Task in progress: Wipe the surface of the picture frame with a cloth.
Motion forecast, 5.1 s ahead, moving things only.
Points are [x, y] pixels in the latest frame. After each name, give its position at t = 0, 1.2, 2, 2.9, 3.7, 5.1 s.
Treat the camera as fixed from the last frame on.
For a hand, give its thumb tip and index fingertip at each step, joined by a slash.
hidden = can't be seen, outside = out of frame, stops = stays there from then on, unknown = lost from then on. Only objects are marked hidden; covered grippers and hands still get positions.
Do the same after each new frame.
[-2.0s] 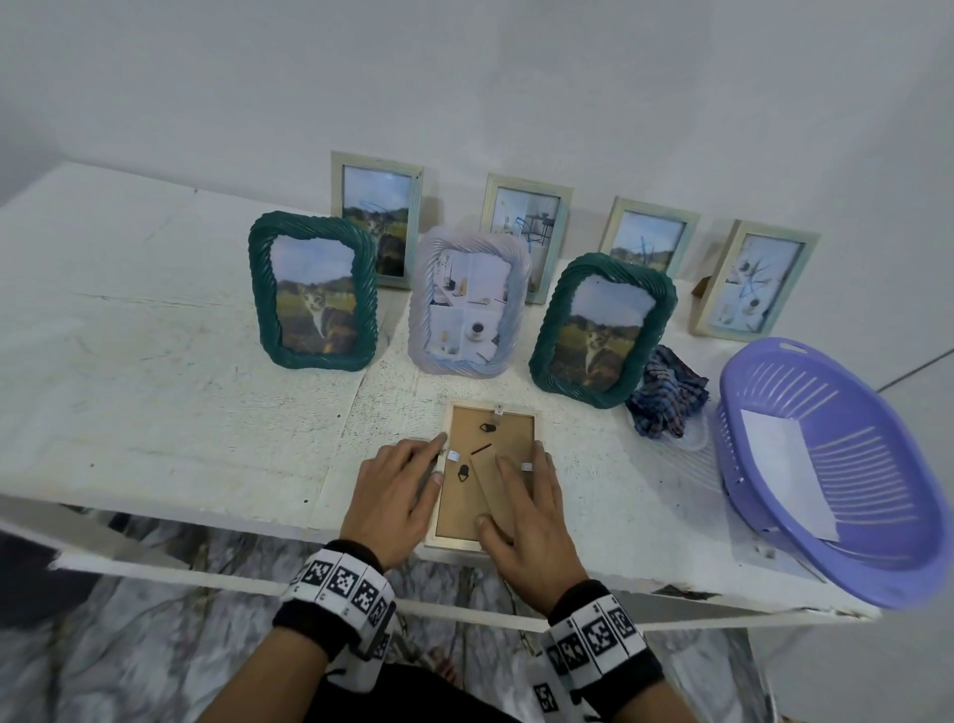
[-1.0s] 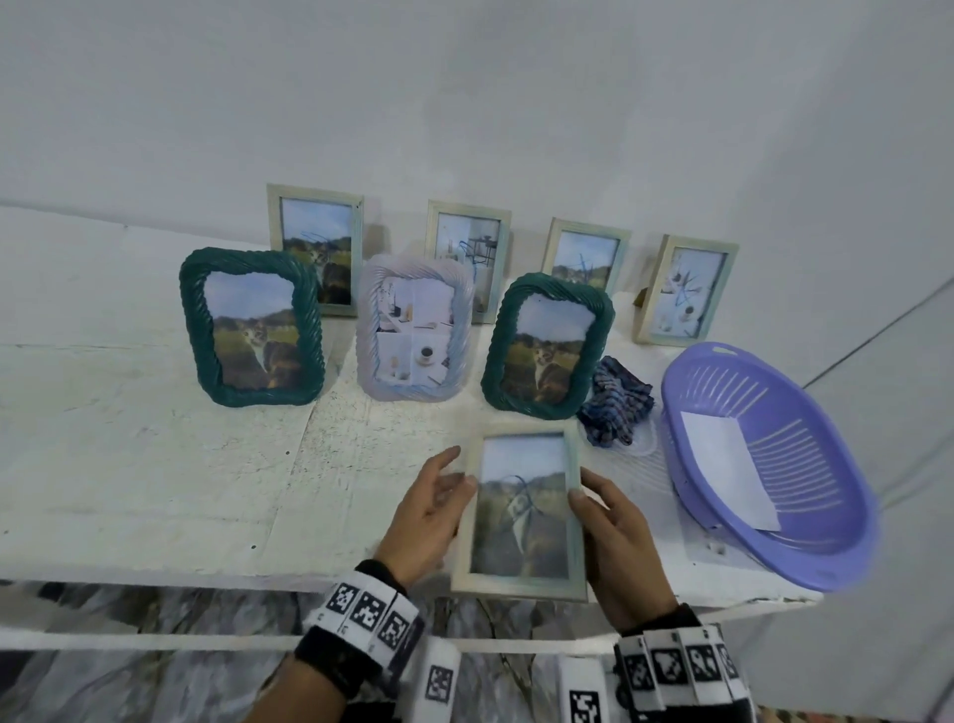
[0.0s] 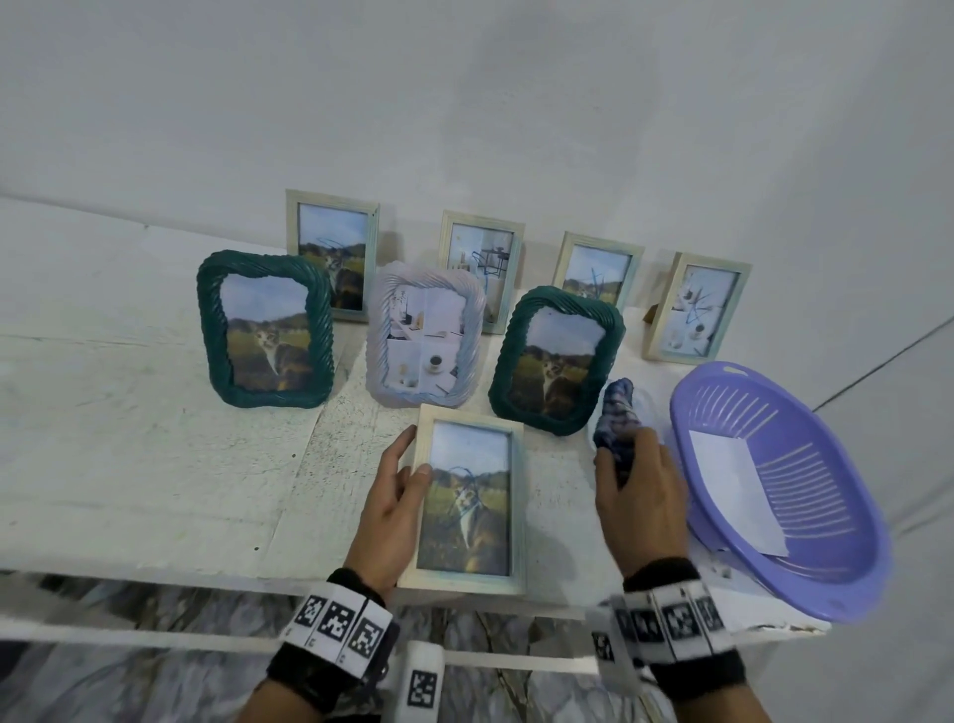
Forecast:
light wooden picture frame: [468, 499] [469, 504] [436, 502] [437, 510] [439, 506] [436, 486]
blue plaid cloth: [617, 419] [471, 465] [454, 509] [432, 478] [443, 456] [467, 456]
left hand: [424, 467]/[423, 427] [427, 464]/[436, 425] [387, 461]/[394, 423] [387, 467]/[384, 424] [390, 461]/[390, 420] [383, 447]/[382, 408]
right hand: [604, 454]/[620, 443] [486, 511]/[459, 482] [466, 569]/[447, 532] [472, 516]/[434, 483] [470, 503]/[434, 469] [490, 499]/[463, 478]

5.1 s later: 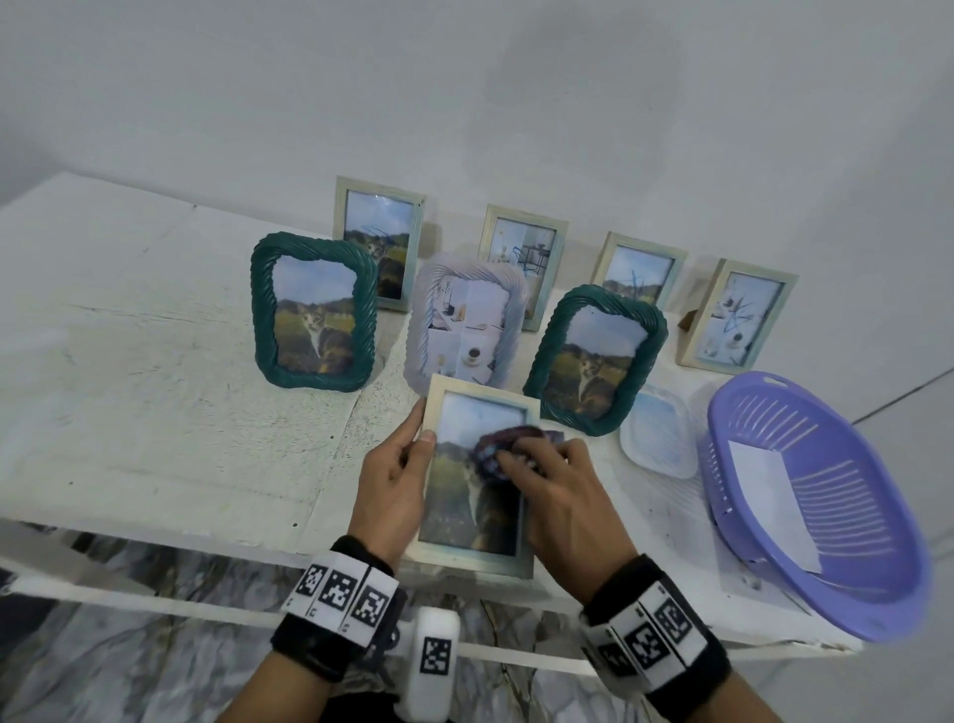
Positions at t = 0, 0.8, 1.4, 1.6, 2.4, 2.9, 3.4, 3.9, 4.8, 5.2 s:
light wooden picture frame: [475, 477] [480, 492] [478, 484] [473, 479] [479, 487] [490, 475] [485, 463] [469, 450] [482, 448] [507, 448]
blue plaid cloth: [510, 449] [489, 462] [488, 433] [480, 493] [506, 489] [504, 422] [482, 514] [667, 423] stops
left hand: [426, 435]/[425, 397] [436, 445]/[431, 404] [433, 437]/[432, 401] [422, 437]/[420, 400] [434, 442]/[429, 404] [445, 427]/[452, 385] [433, 423]/[440, 386] [418, 410]/[418, 374] [431, 410]/[435, 375] [504, 421]/[477, 393]
right hand: [530, 493]/[503, 471] [528, 504]/[482, 486] [510, 480]/[473, 472] [510, 516]/[477, 529] [521, 536]/[493, 540] [514, 472]/[485, 434] [510, 545]/[460, 542] [678, 456]/[666, 441] [580, 439]/[563, 428] [569, 444]/[550, 427]

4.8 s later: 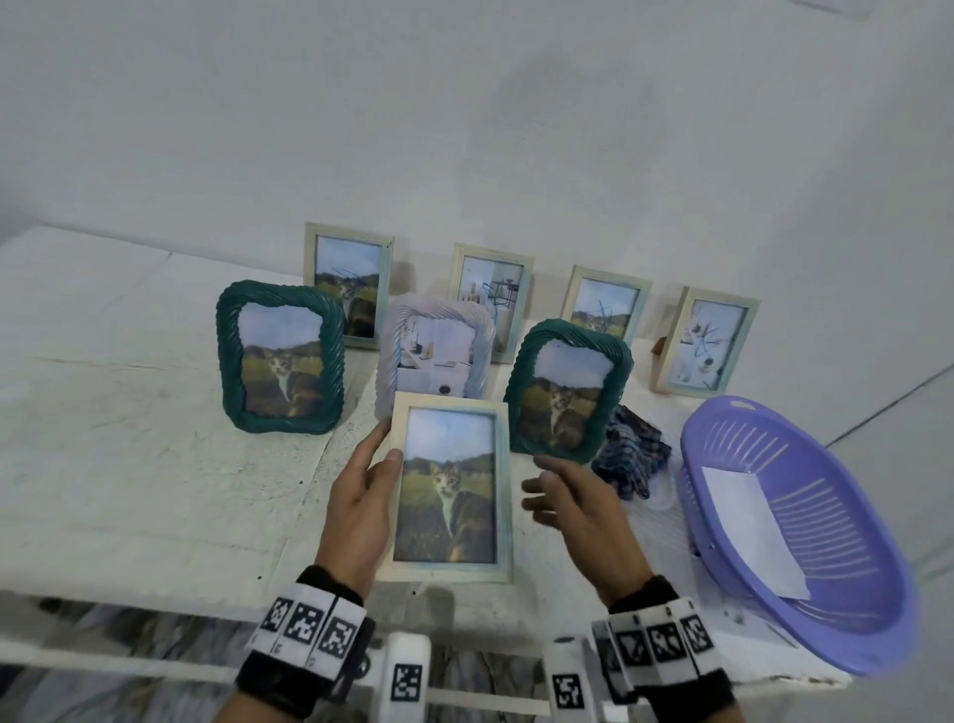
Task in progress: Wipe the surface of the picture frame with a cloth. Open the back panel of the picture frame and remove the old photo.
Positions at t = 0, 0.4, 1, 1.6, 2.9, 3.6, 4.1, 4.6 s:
light wooden picture frame: [446, 489] [469, 489] [446, 472] [441, 502] [181, 257] [202, 285] [184, 277] [184, 277]
light wooden picture frame: [347, 285] [347, 285] [347, 285] [347, 285] [347, 285] [347, 285] [347, 285] [352, 266]
cat photo print: [347, 286] [347, 286] [347, 286] [347, 286] [347, 286] [347, 286] [347, 286] [346, 264]
left hand: [394, 452]/[398, 417] [462, 463]/[440, 434] [452, 454]/[469, 462] [342, 415]/[407, 442] [70, 132]/[137, 197] [112, 174]/[150, 229] [273, 185]/[284, 190] [293, 211]/[302, 220]
right hand: [547, 475]/[530, 463] [531, 483]/[513, 465] [476, 497]/[474, 482] [502, 450]/[445, 469] [209, 183]/[223, 190] [235, 192]/[244, 189] [377, 209]/[384, 217] [376, 211]/[389, 216]

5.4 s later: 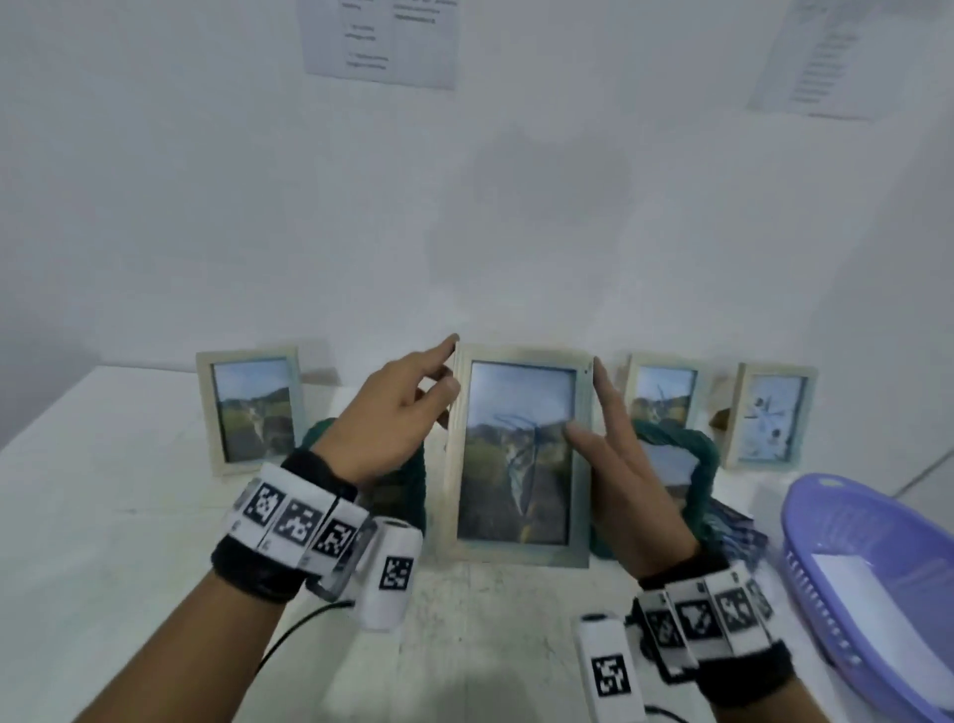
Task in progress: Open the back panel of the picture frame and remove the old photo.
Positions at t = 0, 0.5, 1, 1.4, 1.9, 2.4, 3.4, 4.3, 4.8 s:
light wooden picture frame: [517, 455] [600, 663] [569, 664] [532, 669] [524, 675] [528, 676] [533, 686] [536, 698] [538, 697]
cat photo print: [516, 455] [593, 660] hidden hidden hidden hidden hidden hidden hidden
left hand: [454, 374]/[459, 328] [581, 610]/[561, 545] [598, 643]/[537, 565] [480, 649]/[477, 630] [487, 655]/[470, 618] [484, 652]/[466, 640] [490, 666]/[474, 654] [491, 663]/[480, 634] [492, 663]/[480, 636]
right hand: [561, 422]/[596, 355] [643, 609]/[634, 567] [607, 634]/[581, 629] [588, 660]/[576, 632] [559, 676]/[565, 671] [578, 675]/[573, 643] [521, 584]/[542, 581] outside outside

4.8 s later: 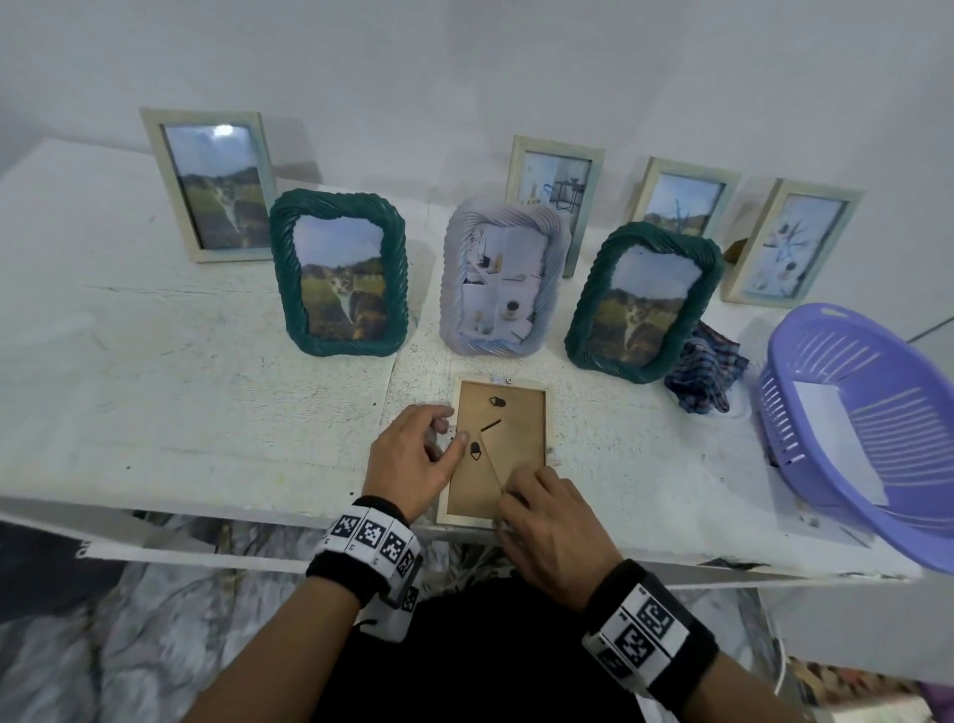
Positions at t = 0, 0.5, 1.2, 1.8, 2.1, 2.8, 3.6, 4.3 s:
light wooden picture frame: [496, 452] [498, 452] [501, 451] [498, 451] [497, 450] [508, 467] stops
brown back panel: [498, 450] [498, 450] [608, 460] [612, 472] stops
cat photo print: hidden hidden [501, 451] [497, 451] [496, 449] [506, 443] [521, 426] [824, 606]
left hand: [462, 435]/[453, 414] [456, 443]/[458, 422] [453, 445]/[457, 429] [456, 443]/[459, 425] [455, 444]/[459, 424] [474, 430]/[464, 392] [506, 413]/[510, 380] [839, 514]/[851, 457]
right hand: [503, 527]/[513, 518] [493, 480]/[515, 463] [607, 478]/[612, 447] [467, 508]/[490, 401] [470, 502]/[488, 401] [484, 482]/[513, 390] [572, 468]/[575, 422] [878, 672]/[865, 637]

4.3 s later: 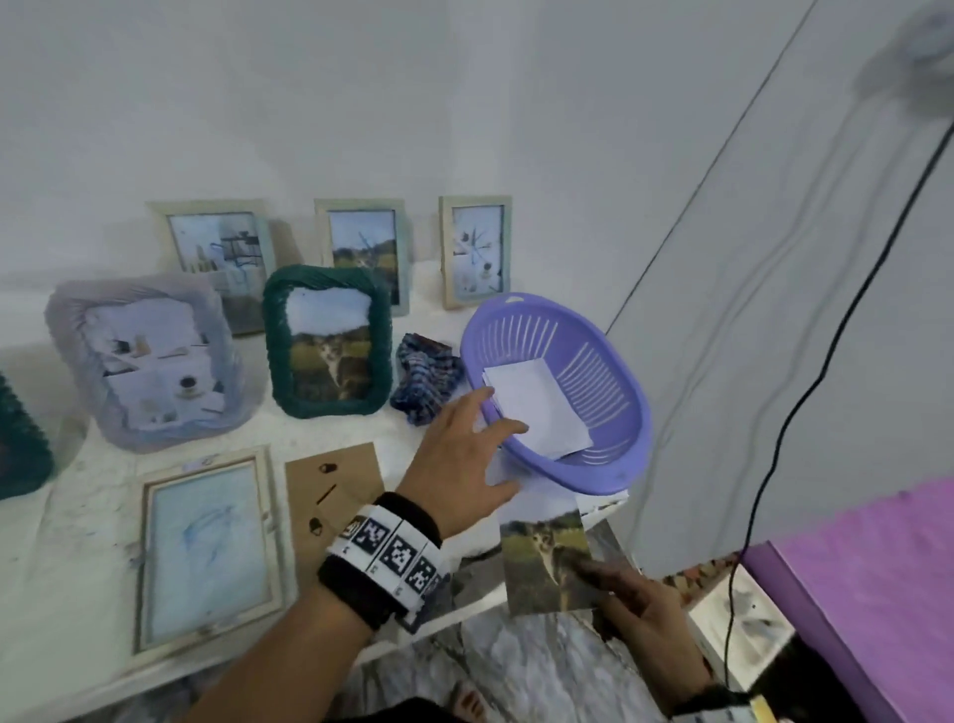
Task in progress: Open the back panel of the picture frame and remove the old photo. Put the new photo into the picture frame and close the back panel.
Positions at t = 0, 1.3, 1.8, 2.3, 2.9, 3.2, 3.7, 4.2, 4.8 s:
brown back panel: [337, 510] [337, 510] [337, 510] [337, 510] [337, 510] [337, 510] [337, 510] [331, 519] [248, 527]
cat photo print: [547, 562] [531, 486] stops
white-backed photo sheet: [537, 407] [537, 407] [545, 414] [564, 353] [274, 469] [175, 543] [96, 582] [59, 595] [59, 595]
left hand: [522, 479]/[523, 425] [555, 471]/[531, 445] [558, 468]/[531, 445] [537, 445]/[521, 415] [246, 474]/[249, 443] [165, 535]/[161, 511] [117, 580]/[137, 542] [116, 583]/[134, 538] [116, 584]/[130, 538]
right hand: [599, 599]/[579, 574] [698, 369]/[686, 356] [516, 392]/[505, 355] [545, 307]/[524, 305] [355, 406]/[357, 344] [293, 516]/[273, 493] [242, 544]/[234, 531] [321, 532]/[328, 487] [234, 544]/[272, 503]

